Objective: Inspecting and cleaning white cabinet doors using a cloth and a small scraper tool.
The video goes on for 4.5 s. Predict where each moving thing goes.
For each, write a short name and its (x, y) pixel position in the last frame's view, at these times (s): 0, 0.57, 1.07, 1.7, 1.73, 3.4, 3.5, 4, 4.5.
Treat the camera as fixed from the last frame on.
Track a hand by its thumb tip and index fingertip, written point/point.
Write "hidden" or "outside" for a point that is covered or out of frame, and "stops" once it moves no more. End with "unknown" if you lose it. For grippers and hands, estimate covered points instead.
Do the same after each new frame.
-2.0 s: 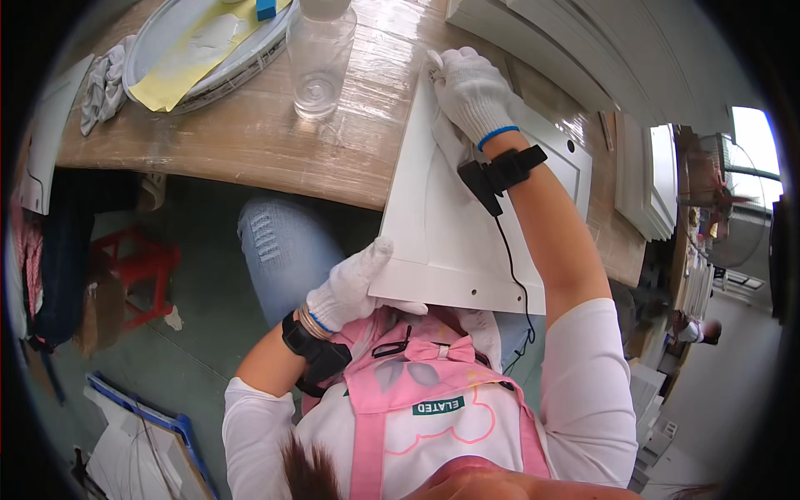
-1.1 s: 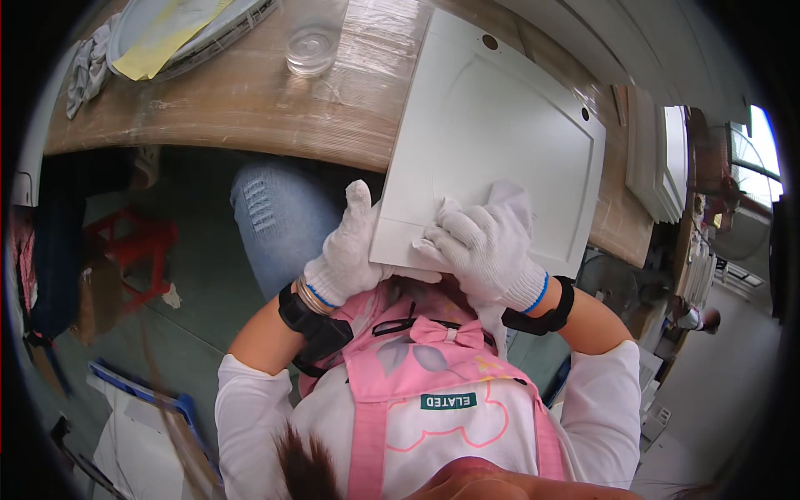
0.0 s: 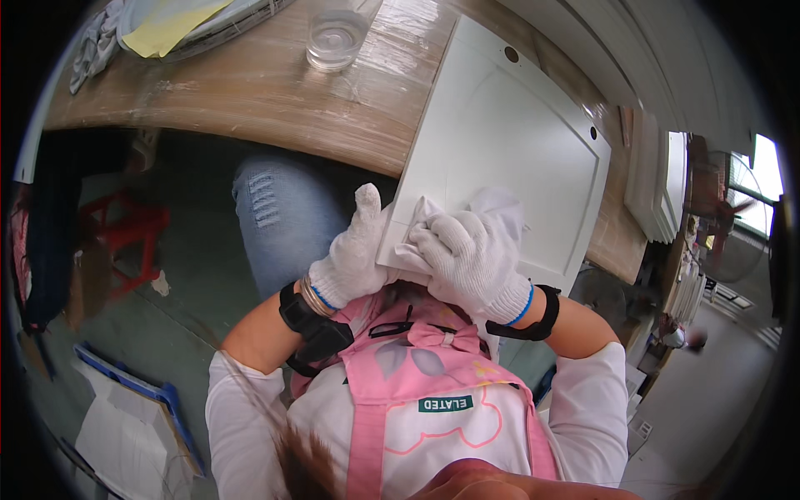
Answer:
white cleaning cloth: (485, 210) (473, 178) (484, 185) (488, 184) (484, 182) (466, 181) (481, 220) (483, 245) (572, 289)
left hand: (354, 181)/(437, 201) (353, 175)/(437, 193) (352, 177)/(433, 191) (354, 177)/(435, 189) (355, 177)/(437, 190) (341, 175)/(418, 190) (351, 174)/(426, 193) (376, 192)/(407, 197) (384, 194)/(400, 192)
right hand: (421, 259)/(414, 237) (402, 234)/(398, 212) (420, 248)/(414, 224) (417, 248)/(415, 230) (418, 247)/(416, 230) (395, 256)/(393, 243) (425, 280)/(427, 268) (416, 268)/(423, 258) (583, 289)/(582, 289)

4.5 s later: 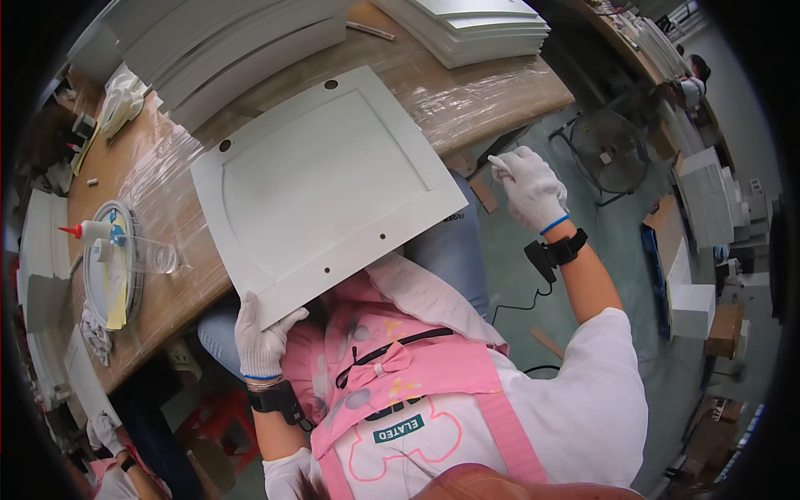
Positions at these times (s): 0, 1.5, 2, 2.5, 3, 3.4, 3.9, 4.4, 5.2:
white cabinet door: (319, 187) (321, 190) (316, 185) (298, 188) (298, 188) (298, 188) (298, 188) (298, 188) (304, 191)
white cleaning cloth: (502, 175) (398, 100) (472, 88) (483, 87) stops
small blue scraper: (118, 234) (118, 234) (118, 234) (118, 234) (118, 234) (119, 233) (106, 289) (228, 297) (418, 216)
left hand: (244, 291)/(263, 277) (243, 303)/(252, 289) (245, 300)/(257, 286) (199, 312)/(197, 306) (128, 258)/(121, 268) (129, 229)/(119, 244) (119, 291)/(116, 301) (259, 307)/(232, 308) (247, 312)/(225, 299)
right hand: (497, 168)/(501, 167) (362, 125)/(352, 111) (471, 75)/(473, 51) (453, 148)/(443, 149) (459, 133)/(454, 140) (478, 142)/(477, 152) (455, 140)/(451, 145) (266, 314)/(242, 283) (422, 233)/(403, 207)

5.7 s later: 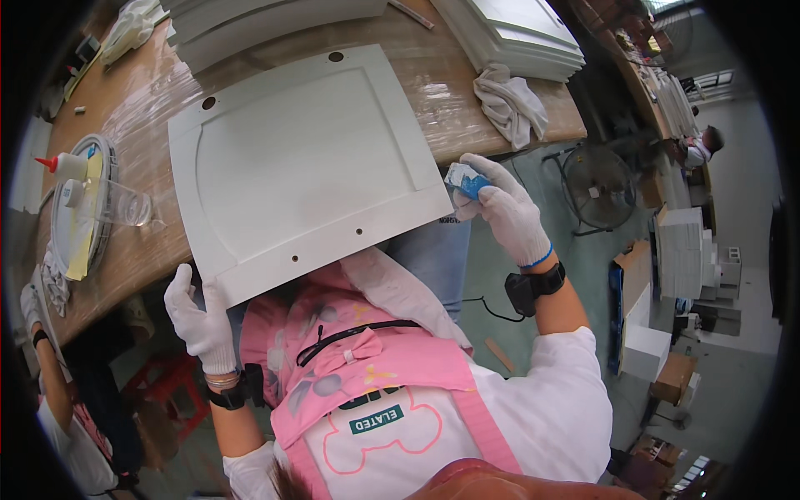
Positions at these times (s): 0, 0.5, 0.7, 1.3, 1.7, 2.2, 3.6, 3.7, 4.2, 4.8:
small blue scraper: (468, 181) (454, 186) (454, 181) (454, 174) (425, 178) (421, 181) (416, 188) stops
right hand: (478, 191)/(459, 169) (470, 173)/(442, 169) (473, 172)/(450, 162) (461, 185)/(457, 162) (442, 189)/(423, 160) (440, 190)/(416, 167) (439, 195)/(414, 181) stops

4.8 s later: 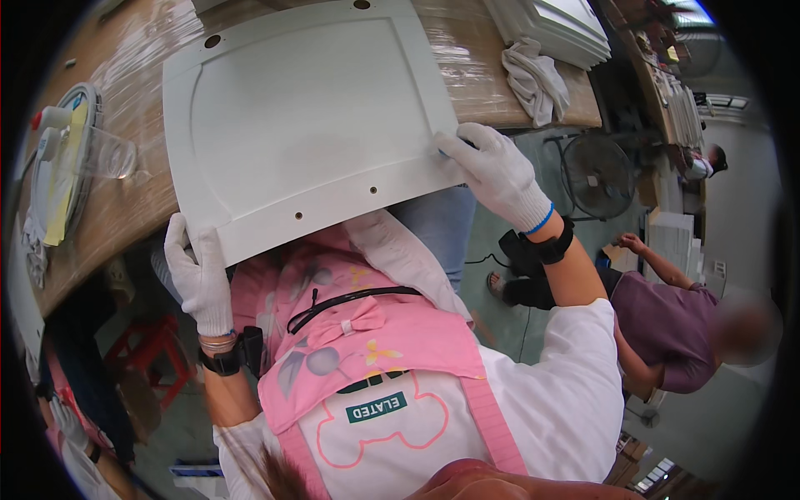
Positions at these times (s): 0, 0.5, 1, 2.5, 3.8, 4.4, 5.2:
white cabinet door: (309, 124) (309, 122) (305, 120) (305, 117) (307, 115) (300, 109) (300, 109)
small blue scraper: (444, 152) (443, 149) (469, 144) (465, 142) (516, 141) (255, 191) (186, 211)
left hand: (203, 227)/(179, 217) (201, 226)/(178, 214) (204, 230)/(181, 217) (206, 229)/(181, 216) (202, 227)/(179, 215) (251, 248)/(208, 218) (218, 228)/(199, 200)
right hand: (464, 160)/(442, 138) (464, 161)/(442, 135) (462, 166)/(449, 142) (459, 167)/(446, 146) (514, 150)/(516, 123) (289, 158)/(260, 206) (196, 211)/(187, 170)

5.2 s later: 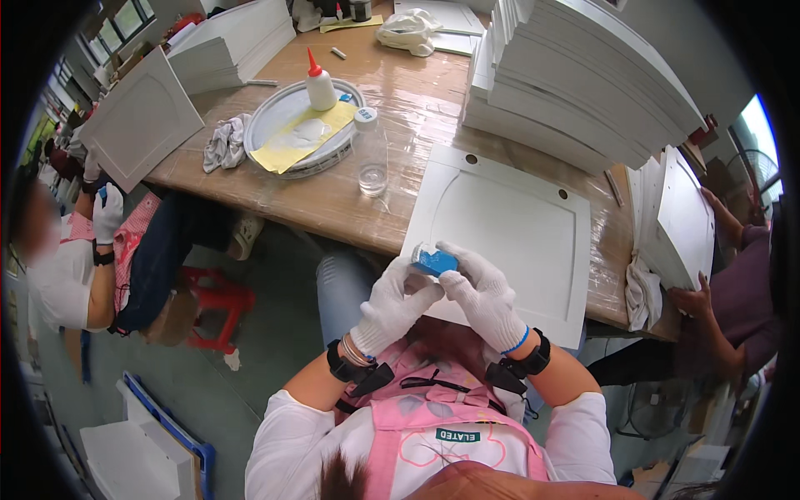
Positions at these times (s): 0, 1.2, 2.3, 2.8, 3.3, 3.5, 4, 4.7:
white cabinet door: (500, 244) (500, 244) (503, 254) (505, 257) (505, 258) (507, 258) (504, 255) (497, 245)
white cleaning cloth: (642, 295) (642, 295) (617, 309) (575, 311) (584, 314) (578, 322) (587, 349) (553, 316)
small blue scraper: (432, 260) (348, 114) stops
left hand: (433, 284)/(429, 259) (343, 262)/(358, 260) (380, 267)/(386, 267) (383, 265)/(388, 263) (385, 263)/(390, 261) (388, 262)/(393, 259) (376, 254)/(404, 263) (389, 273)/(404, 275)
right hand: (449, 267)/(447, 239) (402, 120)/(406, 115) (634, 291)/(637, 281) (565, 330)/(567, 318) (570, 322)/(578, 310) (551, 322)/(553, 313) (604, 323)/(596, 318) (557, 299)/(555, 287)

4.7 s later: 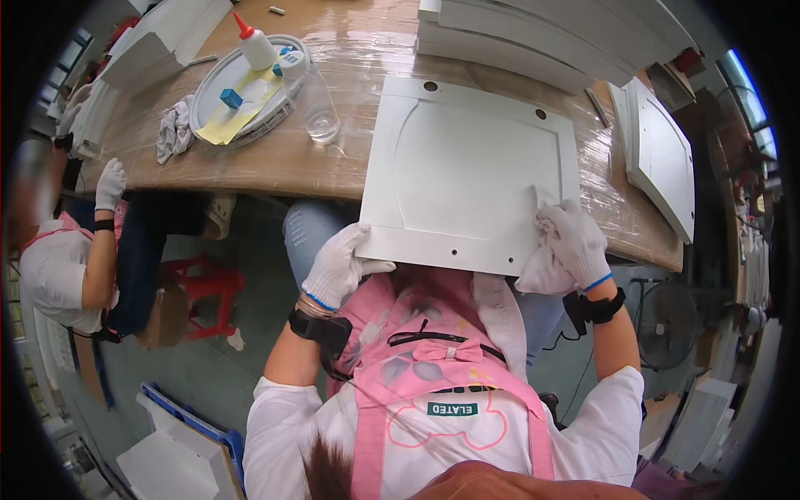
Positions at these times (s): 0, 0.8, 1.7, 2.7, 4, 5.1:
white cabinet door: (471, 175) (470, 169) (470, 169) (470, 169) (452, 170) (448, 173)
white cleaning cloth: (545, 250) (616, 184) (620, 190) stops
small blue scraper: (279, 70) (296, 67) (340, 191) (446, 216) (446, 214) (406, 228)
left hand: (357, 222)/(374, 221) (287, 71)/(284, 62) (337, 226)/(348, 198) (354, 252)/(331, 220) (372, 243)/(386, 256) (374, 245)/(386, 258)
right hand: (549, 229)/(544, 216) (626, 191)/(627, 175) (474, 226)/(460, 216) (458, 226)/(442, 213) (455, 219)/(446, 195) (431, 244)/(399, 214)

